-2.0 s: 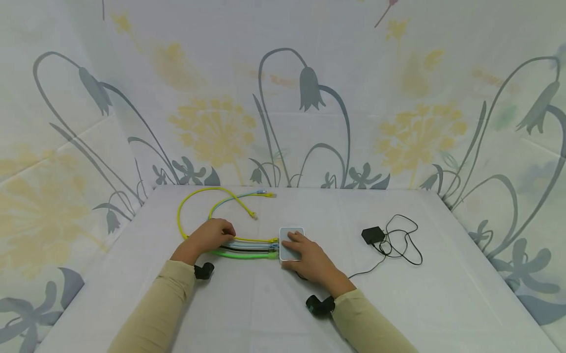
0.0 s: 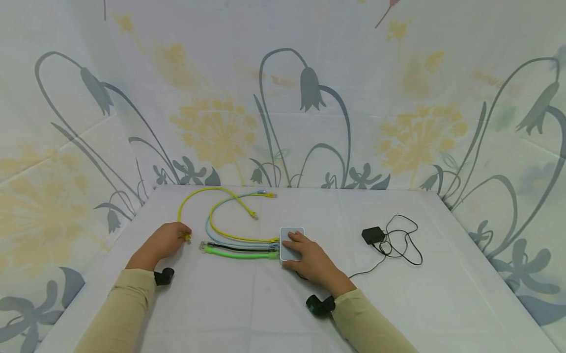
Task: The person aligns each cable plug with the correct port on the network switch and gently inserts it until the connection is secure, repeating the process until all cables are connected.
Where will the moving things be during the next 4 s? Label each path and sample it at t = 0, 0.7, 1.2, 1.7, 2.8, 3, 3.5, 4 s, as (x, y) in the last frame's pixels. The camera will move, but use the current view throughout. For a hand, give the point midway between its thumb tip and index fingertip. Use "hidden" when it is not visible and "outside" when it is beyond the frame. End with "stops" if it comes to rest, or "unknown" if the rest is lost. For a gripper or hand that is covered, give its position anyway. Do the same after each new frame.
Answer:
yellow ethernet cable: (203, 190) (202, 191) (199, 193) (198, 197) stops
left hand: (191, 236) (196, 238) (206, 235) (216, 229) (233, 227) (236, 226) (244, 228) (251, 230)

